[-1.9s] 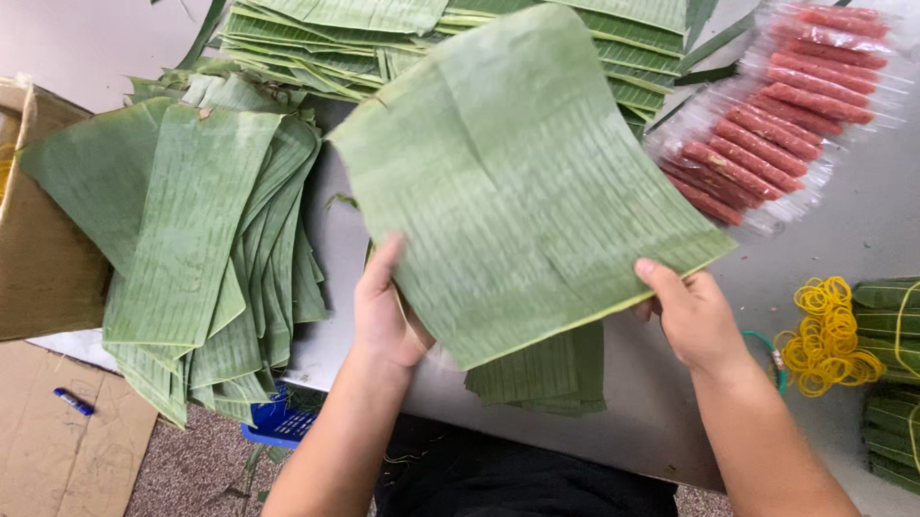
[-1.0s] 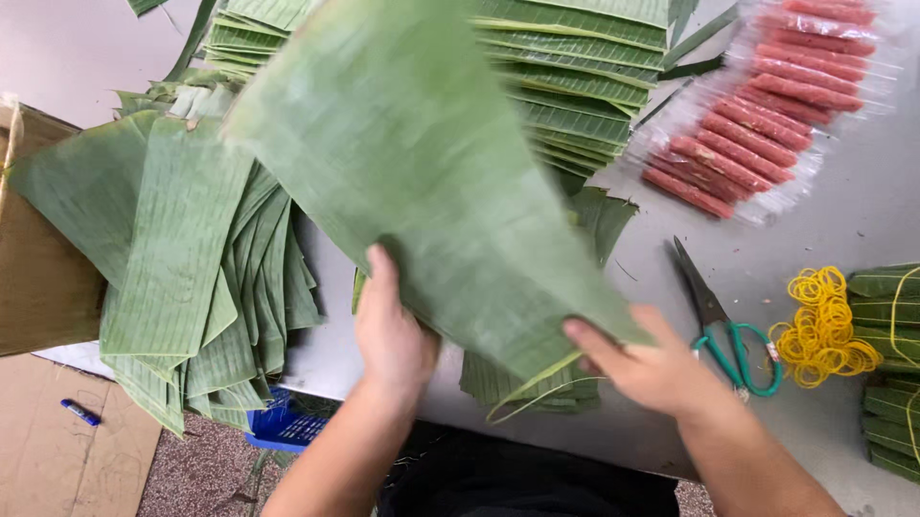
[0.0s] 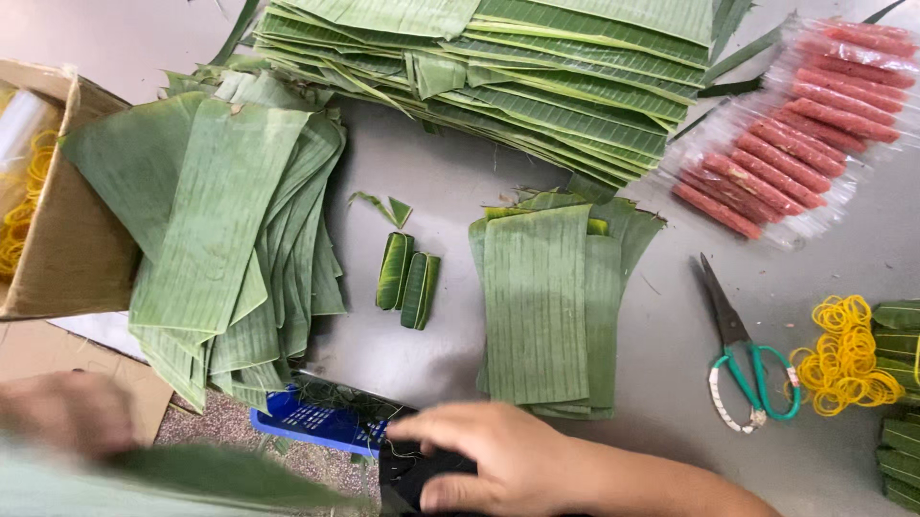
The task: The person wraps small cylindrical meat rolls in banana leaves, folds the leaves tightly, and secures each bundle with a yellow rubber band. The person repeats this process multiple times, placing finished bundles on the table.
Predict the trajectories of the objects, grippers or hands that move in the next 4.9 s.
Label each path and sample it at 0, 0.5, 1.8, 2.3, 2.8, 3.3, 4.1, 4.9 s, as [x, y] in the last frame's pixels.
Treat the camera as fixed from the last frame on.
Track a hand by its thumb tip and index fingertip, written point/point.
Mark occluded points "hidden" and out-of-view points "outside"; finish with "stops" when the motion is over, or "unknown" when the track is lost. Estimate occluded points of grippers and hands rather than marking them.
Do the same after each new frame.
broad banana leaf sheet: [158, 485] [408, 327] [203, 253] [209, 202] [203, 224] stops
large split banana leaf sheet: [618, 14] [618, 14] [618, 14] outside [593, 14] [614, 85] [594, 162] [519, 196]
left hand: [67, 406]/[75, 339] [339, 323]/[352, 303] [175, 251]/[123, 196] [266, 264]/[239, 217] [323, 186]/[371, 171] [487, 165]/[500, 164] [281, 290]/[330, 238] [450, 246]/[464, 234]
right hand: [444, 472]/[418, 425] [489, 338]/[455, 333] [400, 404]/[408, 389] outside [678, 117]/[663, 120] [762, 216]/[771, 211] [588, 250]/[569, 247] [550, 292]/[532, 297]

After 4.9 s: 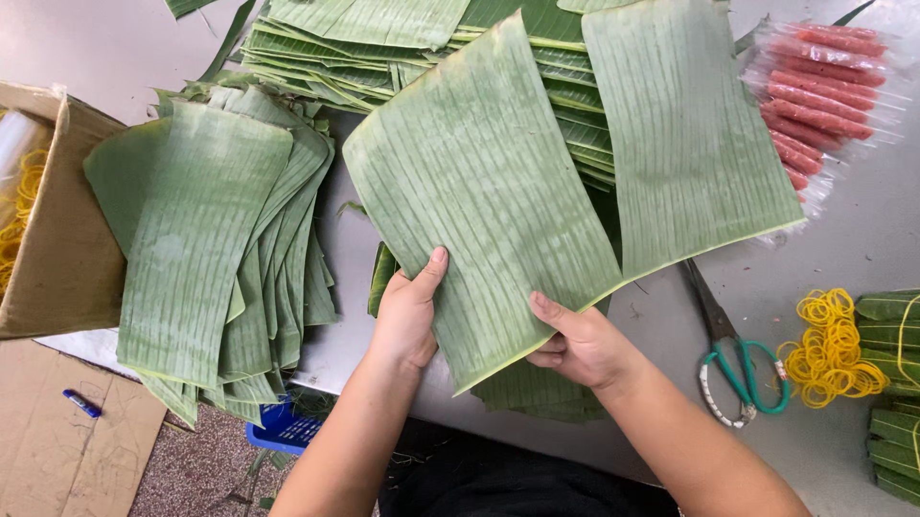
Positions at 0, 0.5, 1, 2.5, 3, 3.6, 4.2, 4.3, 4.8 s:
large split banana leaf sheet: [503, 201] [501, 148] [460, 211] [494, 224] [156, 331] [190, 247] stops
narrow pale banana leaf strip: hidden hidden hidden hidden hidden [550, 203] [147, 298] [145, 313] [327, 274]
left hand: [439, 253]/[453, 241] [285, 231]/[301, 205] [414, 249]/[447, 232] [442, 262]/[461, 244] [92, 264]/[111, 228] [397, 359]/[360, 261] [141, 306]/[155, 274] [121, 321]/[122, 280] [350, 370]/[357, 353]
right hand: [538, 294]/[521, 300] [631, 266]/[586, 255] [549, 305]/[560, 296] [580, 292]/[549, 306] [872, 268]/[863, 321] [523, 336]/[505, 370] [888, 234]/[868, 249] [809, 241]/[767, 260] [398, 397]/[389, 361]

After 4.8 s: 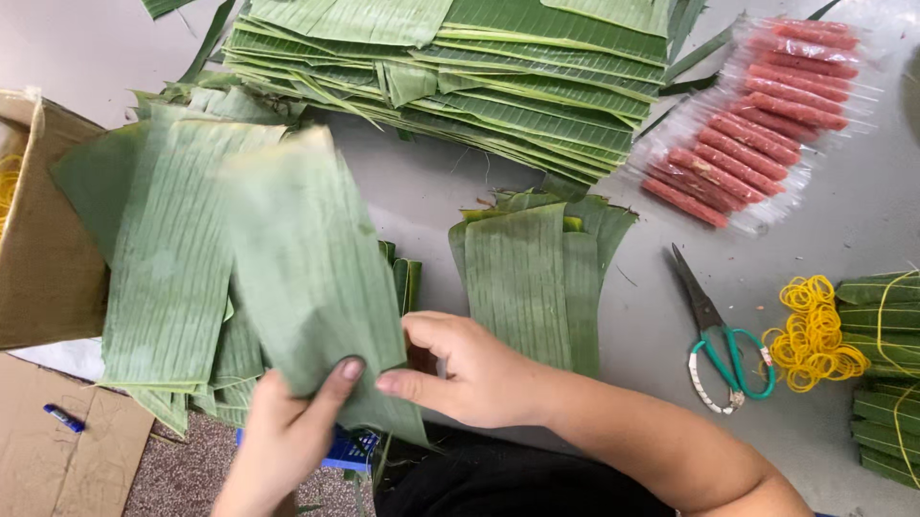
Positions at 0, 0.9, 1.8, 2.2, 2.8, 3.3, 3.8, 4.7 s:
narrow pale banana leaf strip: [316, 273] [453, 296] [459, 240] [445, 250] [538, 355] [534, 316] [530, 277] [528, 294]
small bright green banana leaf piece: [611, 14] outside [536, 248] [496, 263] [614, 295] [564, 430] [537, 296] [522, 313]
plastic-wrapped pink meat roll: [691, 188] [691, 188] [691, 188] [691, 188] [691, 188] [691, 188] [697, 187] [534, 336]
left hand: [341, 370]/[349, 352] [462, 294]/[472, 269] [488, 284]/[498, 277] [466, 269]/[526, 264] [533, 331]/[556, 325] [596, 386]/[604, 386] [525, 351]/[550, 318] [483, 342]/[487, 342]
right hand: [391, 395]/[381, 359] [582, 9]/outside [559, 354]/[540, 334] [579, 330]/[570, 309] [574, 331]/[556, 299] [583, 365]/[608, 355] [717, 200]/[728, 185] [568, 345]/[574, 365]

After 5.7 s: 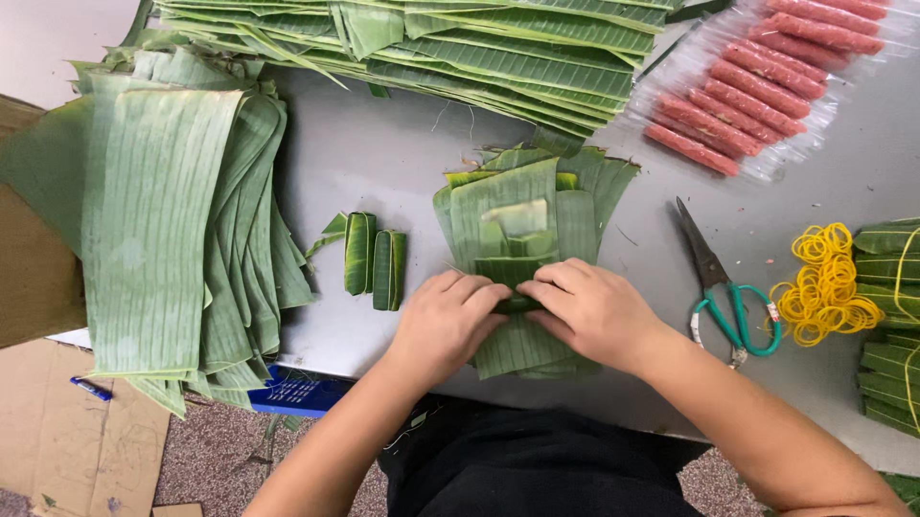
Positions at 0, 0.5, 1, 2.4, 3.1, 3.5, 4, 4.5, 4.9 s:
narrow pale banana leaf strip: [515, 244] [519, 243] [515, 268] hidden hidden hidden hidden hidden hidden
small bright green banana leaf piece: [510, 273] [502, 272] [510, 293] hidden hidden hidden hidden hidden hidden
banana leaf wrapper: [506, 266] [506, 266] [507, 270] [490, 226] [491, 333] [509, 356] [519, 374] [528, 380] [553, 363]
left hand: [501, 318]/[500, 292] [506, 370]/[510, 344] [496, 317]/[497, 301] [494, 261]/[483, 214] [528, 333]/[529, 289] [534, 357]/[531, 278] [535, 371]/[551, 305] [535, 360]/[564, 338] [544, 391]/[573, 312]
right hand: [534, 315]/[527, 286] [532, 297]/[518, 266] [528, 319]/[521, 290] [513, 258]/[501, 226] [541, 316]/[533, 260] [529, 391]/[516, 312] [533, 390]/[517, 328] [523, 386]/[524, 344] [582, 321]/[563, 312]

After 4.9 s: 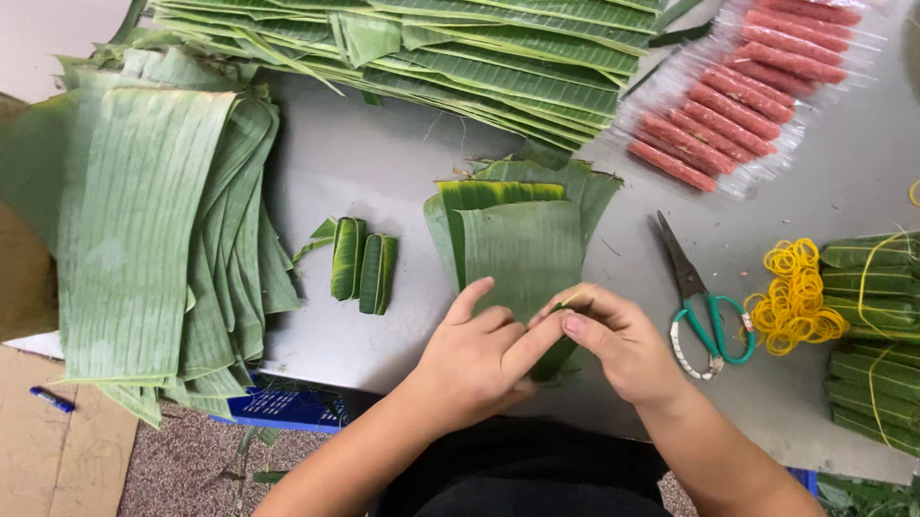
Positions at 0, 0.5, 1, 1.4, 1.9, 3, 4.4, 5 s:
banana leaf wrapper: [551, 352] [575, 357] [566, 363] [547, 352] [500, 332] [506, 353] [392, 269] [392, 269]
yellow rubber band: hidden hidden [803, 281] [582, 316] [539, 324] [543, 302] hidden hidden
left hand: [533, 387]/[564, 308] [571, 397]/[563, 310] [565, 422]/[553, 303] [536, 422]/[551, 294] [486, 397]/[517, 280] [540, 377]/[475, 307] [334, 194]/[312, 133] outside
right hand: [570, 319]/[551, 311] [682, 289]/[673, 273] [819, 277]/[823, 280] [584, 323]/[575, 317] [557, 296]/[554, 301] [541, 327]/[524, 276] [543, 340]/[524, 327] [542, 341]/[522, 328]

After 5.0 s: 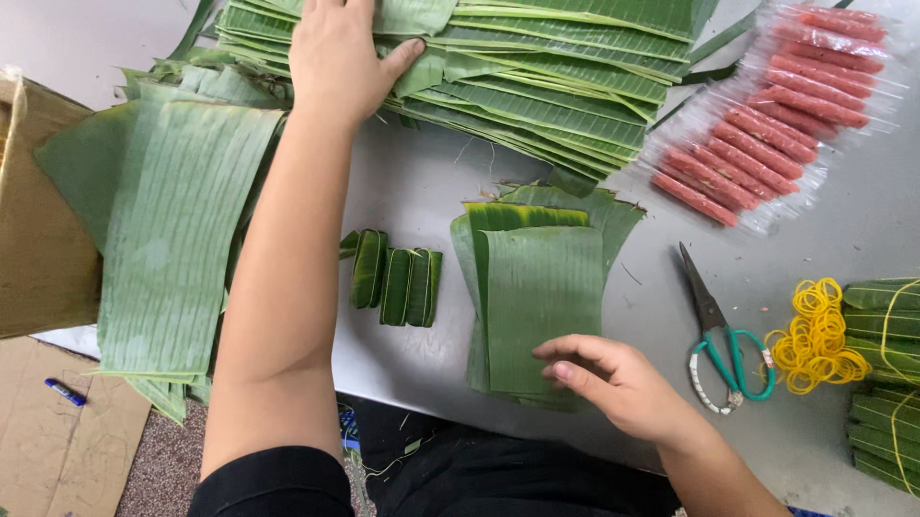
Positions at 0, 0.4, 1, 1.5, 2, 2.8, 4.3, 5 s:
wide banana leaf piece: [388, 14] [410, 53] [617, 222] [541, 252] [640, 259] [573, 272] [582, 366] [559, 310]
left hand: [405, 37]/[375, 5] [336, 33]/[348, 26] [535, 353]/[535, 320] [507, 309]/[492, 264] [492, 312]/[505, 273] [475, 292]/[495, 257] [539, 336]/[562, 336] [539, 373]/[563, 343]
right hand: [559, 369]/[539, 355] [556, 371]/[535, 355] [584, 297]/[574, 263] [541, 325]/[532, 303] [577, 347]/[572, 304] [599, 326]/[603, 305] [593, 354]/[579, 328] [693, 220]/[712, 212]

